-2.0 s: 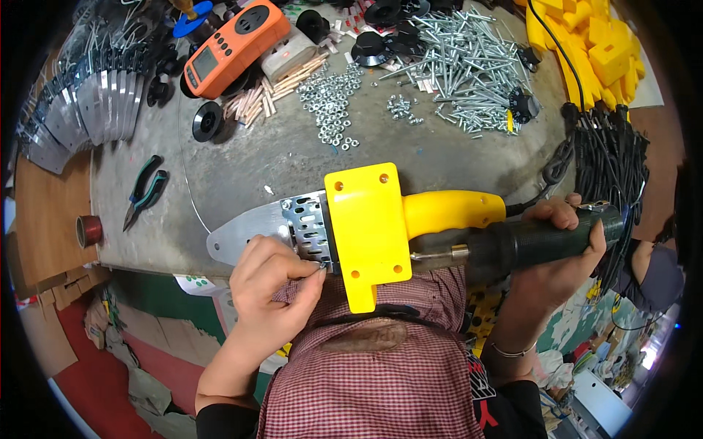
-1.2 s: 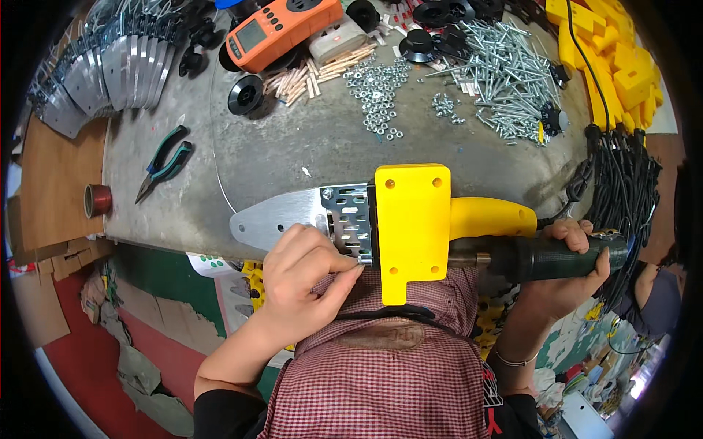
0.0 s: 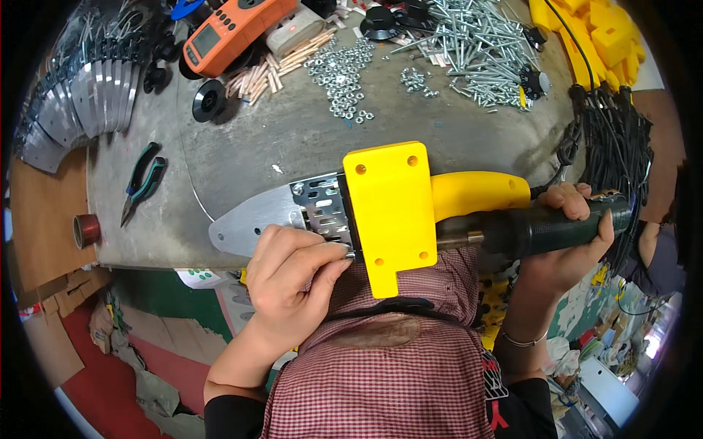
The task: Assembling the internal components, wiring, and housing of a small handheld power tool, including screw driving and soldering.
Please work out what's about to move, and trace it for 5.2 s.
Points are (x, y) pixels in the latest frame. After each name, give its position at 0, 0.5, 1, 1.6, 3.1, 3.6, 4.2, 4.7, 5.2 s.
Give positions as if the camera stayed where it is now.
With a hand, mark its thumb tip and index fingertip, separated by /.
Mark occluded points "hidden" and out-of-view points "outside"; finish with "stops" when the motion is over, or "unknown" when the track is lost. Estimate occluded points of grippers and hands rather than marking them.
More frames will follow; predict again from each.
assembled yellow welding tool with black cord: (390, 213) (389, 214) (391, 217) (380, 203) (218, 162) (218, 154) stops
dark green electric screwdriver: (544, 229) (542, 231) (550, 235) (650, 109) hidden hidden hidden hidden (646, 78)
small green round sticker: hidden hidden hidden hidden hidden hidden (203, 266) (266, 160) (275, 162)
left hand: (342, 261)/(338, 250) (339, 265)/(340, 252) (345, 267)/(349, 257) (308, 252)/(284, 188) (190, 202)/(170, 183) (193, 287)/(179, 281) (225, 284)/(222, 268) (196, 290)/(182, 285) (206, 249)/(189, 230)
right hand: (607, 213)/(588, 192) (610, 213)/(589, 193) (616, 222)/(597, 204) (614, 121)/(621, 116) outside (207, 26)/(187, 13) (220, 277)/(212, 267) (275, 161)/(267, 159) (297, 174)/(295, 165)

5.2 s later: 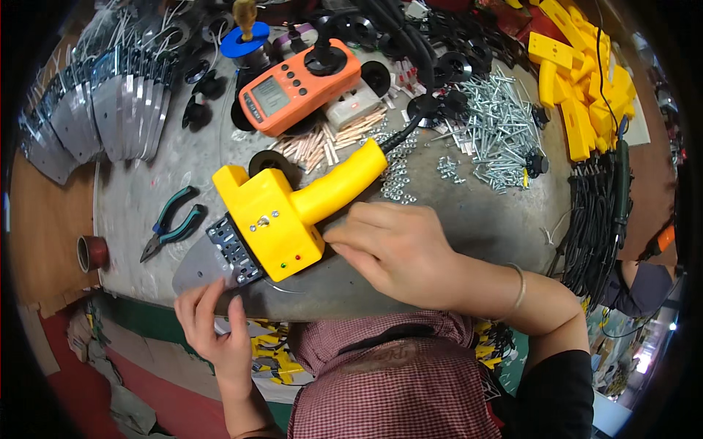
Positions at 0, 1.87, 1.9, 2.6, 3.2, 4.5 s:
assembled yellow welding tool with black cord: (272, 223) (262, 263) (260, 268) (248, 277) (253, 277) (259, 266)
black round dial knob: hidden (190, 287) (194, 287) (200, 298) (228, 294) (241, 283)
small green round sticker: (325, 236) (302, 281) (298, 287) (280, 309) (290, 298) hidden
left hand: (237, 302)/(223, 284) (174, 298)/(169, 267) (175, 298)/(167, 269) (196, 318)/(180, 287) (227, 311)/(218, 292) (252, 319)/(254, 300)
right hand: (345, 248)/(344, 241) (320, 217)/(311, 208) (314, 224)/(306, 213) (260, 285)/(274, 236) (282, 270)/(281, 227) (303, 229)/(298, 203)

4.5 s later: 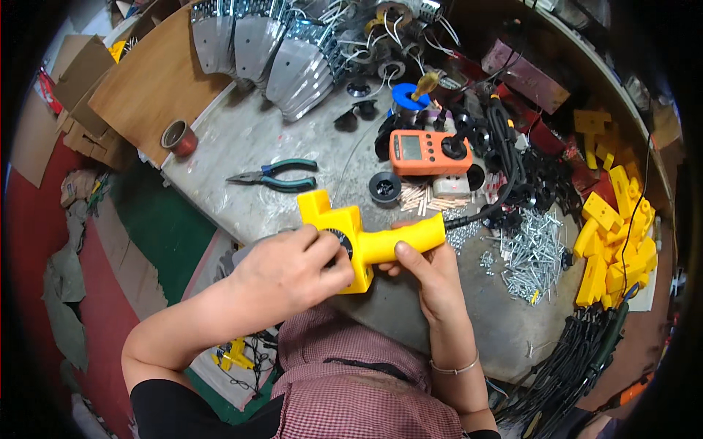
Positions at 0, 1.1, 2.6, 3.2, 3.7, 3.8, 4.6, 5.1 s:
assembled yellow welding tool with black cord: (346, 247) (206, 322) (238, 297) (226, 281) hidden hidden hidden hidden
metal heating plate with white wires: hidden hidden hidden hidden (289, 71) (295, 71) (427, 309) (444, 307)
black rectangular plastic spacer frame: hidden hidden hidden hidden hidden hidden (557, 196) (460, 294)
left hand: (320, 275)/(338, 261) (211, 309)/(213, 291) (283, 322)/(284, 317) (237, 296)/(240, 288) (291, 105)/(268, 79) (304, 79)/(276, 55) (428, 358)/(465, 305) (428, 351)/(449, 325)
right hand: (400, 241)/(397, 226) (303, 289)/(310, 269) (345, 248)/(351, 250) (399, 308)/(398, 305) (412, 346)/(412, 349) (437, 350)/(436, 353) (561, 207)/(564, 200) (494, 312)/(494, 301)

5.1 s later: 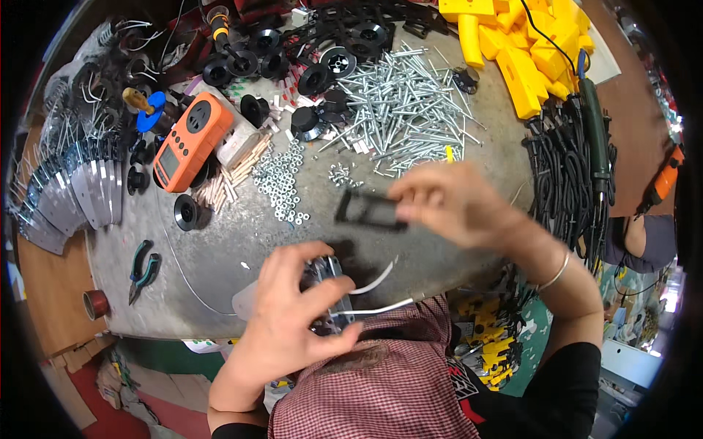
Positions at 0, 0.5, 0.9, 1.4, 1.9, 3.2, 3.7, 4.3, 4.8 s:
metal heating plate with white wires: (288, 299) (293, 284) (286, 288) (317, 292) stops
black rectangular plastic spacer frame: (372, 210) (365, 259) (346, 274) (370, 259) stops
yellow plastic housing cover half: (468, 13) (468, 13) (468, 13) (459, 1) (231, 245) (361, 54) stops
yellow housing half with dial hole: hidden hidden hidden hidden hidden (444, 106) (212, 230) (245, 219) (269, 241)
pair of long silver screws: hidden hidden hidden hidden hidden hidden (476, 141) (488, 124) (375, 262)
left hand: (348, 324)/(343, 286) (367, 285)/(337, 211) (364, 294)/(350, 246) (351, 297)/(349, 241) (297, 308)/(257, 221) (426, 250)/(395, 118) (219, 253)/(234, 193) (289, 243)/(257, 194) (319, 276)/(289, 209)
right hand: (407, 216)/(398, 202) (387, 282)/(387, 251) (399, 260)/(391, 248) (473, 28)/(488, 15) (359, 317)/(341, 186) (473, 218)/(531, 98) (484, 150)/(488, 145) (499, 137)/(500, 126) (400, 247)/(407, 204)

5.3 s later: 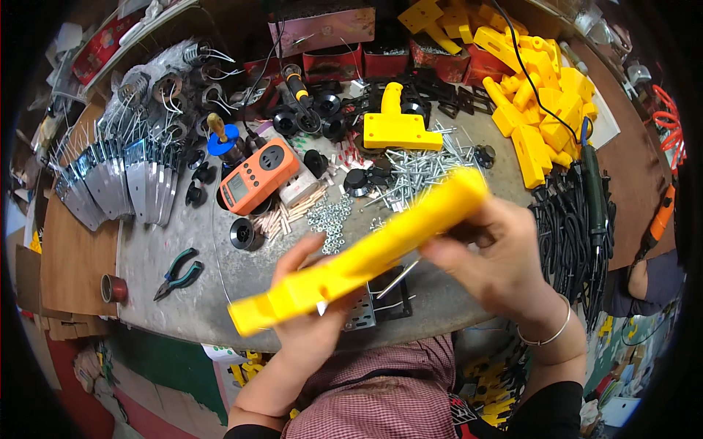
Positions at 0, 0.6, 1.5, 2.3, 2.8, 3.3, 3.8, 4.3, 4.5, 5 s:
dark green electric screwdriver: (594, 195) (594, 195) (594, 195) (594, 195) (594, 195) (594, 195) (591, 188) (583, 238) (527, 248) (493, 248)
metal heating plate with white wires: (351, 314) (351, 314) (351, 314) (320, 305) (317, 306) (316, 304) (314, 315) (315, 310) (319, 306) (307, 312)
black rectangular plastic spacer frame: (392, 294) (392, 294) (392, 294) (372, 299) (374, 301) (377, 304) (360, 313) (360, 309) (368, 307) (368, 314)
yellow housing half with dial hole: (324, 280) (329, 288) (466, 253) (410, 293) (411, 294) (404, 293) (384, 296) (387, 295) (394, 291) (393, 297)
pair of long silver screws: (398, 278) (367, 291) (417, 291) (380, 324) (386, 325) hidden hidden hidden hidden hidden
left hand: (364, 290)/(313, 238) (360, 287)/(333, 249) (414, 310)/(398, 239) (374, 328)/(373, 259) (381, 335)/(372, 260) (388, 336)/(380, 261) (372, 339)/(357, 275) (374, 337)/(364, 272) (381, 331)/(373, 267) (383, 338)/(374, 277)
right hand: (415, 253)/(412, 232) (401, 288)/(432, 270) (490, 274)/(496, 239) (439, 302)/(431, 260) (438, 303)/(431, 260) (428, 303)/(427, 263) (587, 208)/(604, 188) (616, 205)/(585, 182) (568, 221)/(547, 209) (531, 221)/(514, 216)

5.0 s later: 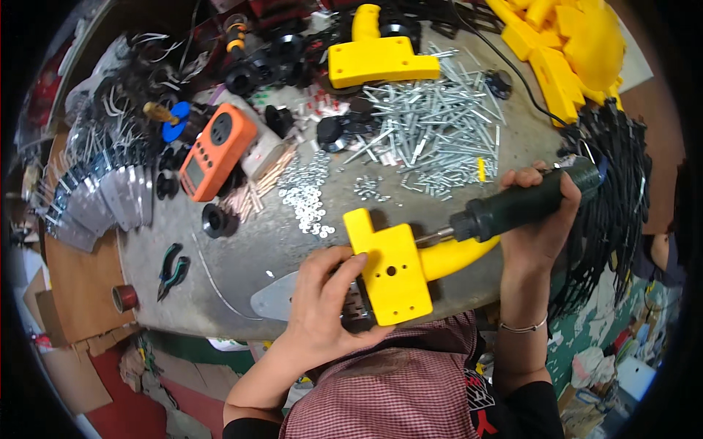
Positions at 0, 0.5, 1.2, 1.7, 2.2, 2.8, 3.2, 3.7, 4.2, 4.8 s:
dark green electric screwdriver: (518, 206) (522, 210) (527, 209) (536, 208) (527, 213) (549, 253) (535, 265) (532, 263) stops
metal heating plate with white wires: (294, 300) (314, 298) (299, 301) (303, 297) (298, 302) (294, 300) (296, 297) (291, 297) (312, 292) (312, 292)
left hand: (386, 321)/(364, 257) (301, 246)/(303, 231) (340, 273)/(332, 276) (344, 272)/(338, 267) (350, 276)/(346, 265) (392, 331)/(344, 251) (391, 323)/(343, 249) (388, 318)/(349, 247) (301, 262)/(304, 233) (298, 247)/(300, 240)
right hand: (567, 175)/(544, 166) (573, 176)/(548, 161) (578, 180)/(555, 163) (584, 181)/(558, 162) (582, 181)/(554, 165) (613, 227)/(590, 203) (599, 237)/(578, 221) (586, 235)/(567, 220) (585, 232)/(561, 207) (583, 230)/(562, 209)

